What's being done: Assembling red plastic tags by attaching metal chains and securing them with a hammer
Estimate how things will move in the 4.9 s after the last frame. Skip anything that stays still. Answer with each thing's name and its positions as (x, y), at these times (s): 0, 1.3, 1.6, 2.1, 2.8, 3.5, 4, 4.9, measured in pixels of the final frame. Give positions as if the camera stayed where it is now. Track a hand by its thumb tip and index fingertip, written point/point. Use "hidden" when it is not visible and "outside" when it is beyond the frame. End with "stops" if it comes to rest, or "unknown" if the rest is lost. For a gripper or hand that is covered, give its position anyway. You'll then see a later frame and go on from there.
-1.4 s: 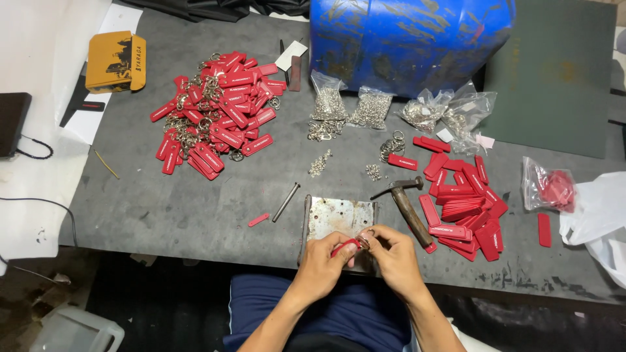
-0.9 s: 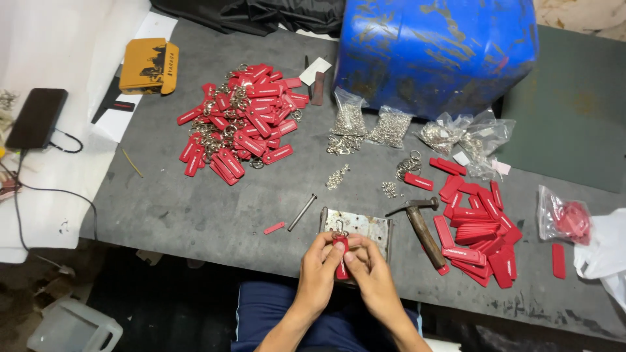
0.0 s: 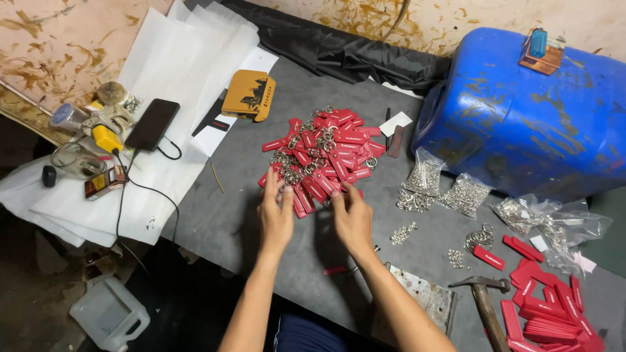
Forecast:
narrow red strap: (335, 270) (335, 270) (335, 270) (341, 273) (397, 332) (402, 345) (400, 347) (416, 347)
left hand: (290, 193)/(272, 172) (435, 323)/(444, 325) (416, 315)/(420, 307) (340, 274)/(338, 275) (401, 333)/(404, 329) (407, 345)/(411, 343) (410, 348)/(411, 349) (399, 346)/(401, 351)
right hand: (336, 199)/(338, 188) (519, 328)/(519, 331) (431, 323)/(433, 322) (423, 326)/(421, 320) (409, 334)/(407, 341) (414, 345)/(410, 344) (414, 349)/(410, 349) (430, 350)/outside

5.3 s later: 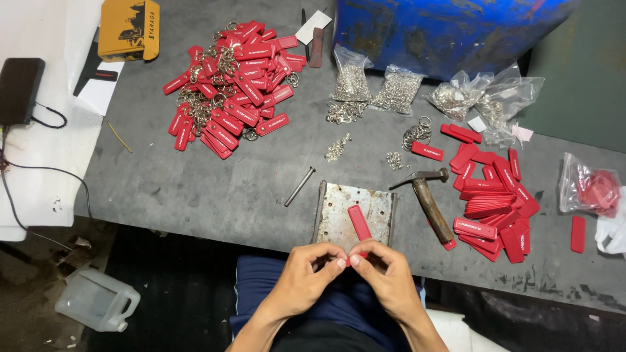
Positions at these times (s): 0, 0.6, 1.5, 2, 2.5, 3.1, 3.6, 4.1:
red plastic tag: (359, 223) (359, 223) (361, 218) (363, 247) (353, 252) (351, 252) (345, 253) (345, 251)
narrow red strap: (350, 260) (358, 254) (387, 233) (388, 241) (377, 246) (375, 246) (367, 246) (370, 240)
left hand: (345, 261)/(348, 263) (344, 254)/(345, 256) (362, 232)/(355, 221) (358, 246)/(371, 248) (359, 248)/(363, 252) (359, 250)/(361, 253) (349, 251)/(354, 249) (354, 248)/(355, 248)
right hand: (351, 258)/(351, 258) (360, 255)/(360, 250) (394, 236)/(388, 237) (381, 239)/(379, 239) (369, 245)/(371, 247) (367, 246)/(369, 249) (373, 240)/(370, 249) (364, 242)/(365, 248)

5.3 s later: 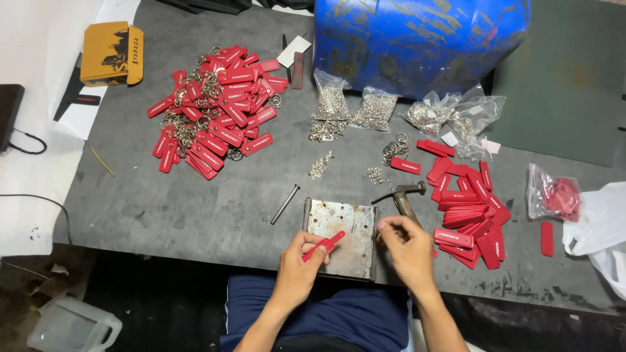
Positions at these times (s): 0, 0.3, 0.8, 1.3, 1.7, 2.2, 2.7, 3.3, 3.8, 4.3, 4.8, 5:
red plastic tag: (318, 250) (319, 242) (318, 228) (321, 230) (321, 234) (326, 237) (323, 232) (328, 238) (327, 240) (326, 240) (324, 240) (319, 238)
narrow red strap: (335, 239) (336, 231) (335, 217) (339, 218) (339, 220) (342, 222) (340, 218) (348, 224) (346, 228) (344, 227) (343, 228) (338, 226)
left hand: (322, 247)/(325, 248) (322, 240)/(324, 239) (321, 226)/(323, 227) (327, 226)/(328, 227) (328, 231)/(328, 229) (328, 236)/(333, 230) (326, 232)/(327, 222) (333, 232)/(343, 235) (332, 236)/(339, 240) (329, 235)/(336, 241) (328, 236)/(334, 241) (322, 233)/(327, 240)
right hand: (381, 225)/(379, 226) (377, 180)/(379, 177) (370, 176)/(371, 182) (334, 228)/(335, 230) (332, 233)/(334, 234) (337, 235)/(349, 216) (344, 227)/(344, 220) (343, 231)/(342, 232) (350, 226)/(343, 237) (352, 227)/(341, 231) (349, 228)/(342, 228) (349, 228)/(343, 225)

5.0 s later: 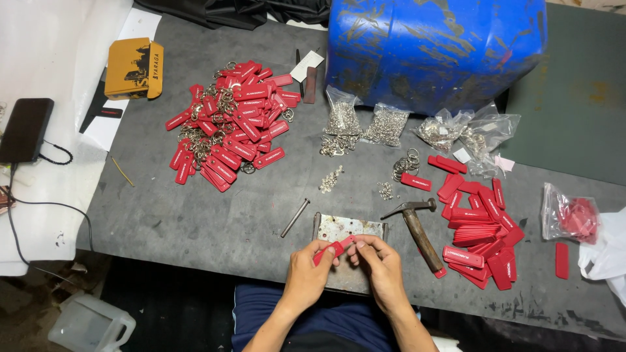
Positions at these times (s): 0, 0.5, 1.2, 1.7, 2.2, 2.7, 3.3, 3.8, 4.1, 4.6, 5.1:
red plastic tag: (329, 253) (329, 248) (333, 234) (331, 231) (318, 232) (309, 229) (314, 233) (329, 246) (332, 251) (336, 255) (338, 262)
narrow red strap: (347, 242) (351, 233) (352, 223) (350, 218) (336, 218) (326, 214) (332, 218) (349, 233) (355, 239) (351, 251) (349, 259)
metal key ring: hidden hidden hidden (368, 208) (327, 216) (319, 214) hidden hidden hidden hidden hidden
small metal connector ring: hidden hidden hidden hidden hidden hidden (347, 209) (355, 229) (355, 238) (355, 251) (358, 254)
left hand: (331, 248)/(336, 255) (331, 243)/(337, 249) (336, 232)/(342, 239) (334, 227)/(340, 234) (320, 229)/(327, 234) (311, 224)/(317, 232) (317, 229)/(323, 236) (333, 241)/(336, 250) (338, 247)/(341, 258) (339, 254)/(343, 266) (346, 259)/(345, 274)
right hand: (358, 244)/(352, 240) (359, 237)/(354, 232) (400, 175)/(401, 173) (372, 206)/(370, 198) (349, 178)/(345, 176) (344, 153)/(345, 157) (354, 206)/(351, 204) (360, 231)/(357, 228) (360, 236)/(354, 235) (357, 251)/(354, 251) (351, 257)/(353, 254)

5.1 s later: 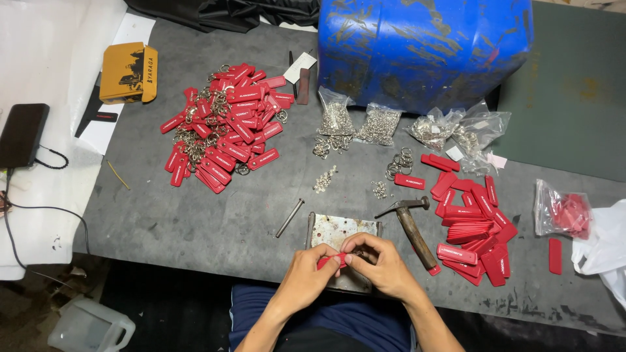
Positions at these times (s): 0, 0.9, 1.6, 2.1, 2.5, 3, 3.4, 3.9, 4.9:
left hand: (339, 258)/(338, 272) (338, 257)/(334, 259) stops
right hand: (345, 256)/(347, 253) (351, 258)/(346, 256) (347, 258)/(349, 252) (357, 199)/(358, 198) (342, 171)/(345, 168) (342, 219)/(344, 221) (347, 256)/(348, 254) (342, 257)/(346, 257) (346, 255)/(349, 243)

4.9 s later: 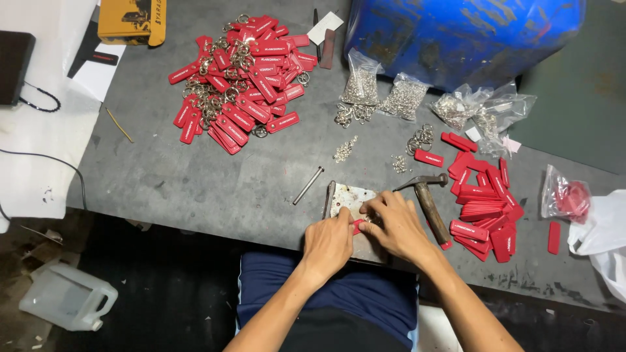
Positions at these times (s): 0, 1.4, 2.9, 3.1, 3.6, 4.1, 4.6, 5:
hammer with wooden handle: (429, 205) (429, 205) (429, 205) (429, 205) (440, 204) (418, 237) (427, 202) (432, 206)
metal punch rod: (308, 185) (308, 185) (372, 214) (365, 211) (369, 210) (373, 206) (313, 174) (300, 181)
left hand: (350, 228)/(349, 225) (358, 233)/(360, 227) (359, 213)/(373, 211) (355, 212)/(368, 209) (357, 211)/(370, 209) (354, 212)/(371, 208) (313, 181)/(311, 169) (365, 224)/(362, 216)
right hand: (362, 227)/(365, 215) (368, 236)/(368, 220) (364, 222)/(367, 212) (389, 217)/(402, 201) (439, 222)/(446, 217) (413, 265)/(425, 275) (421, 214)/(432, 198) (381, 220)/(377, 218)

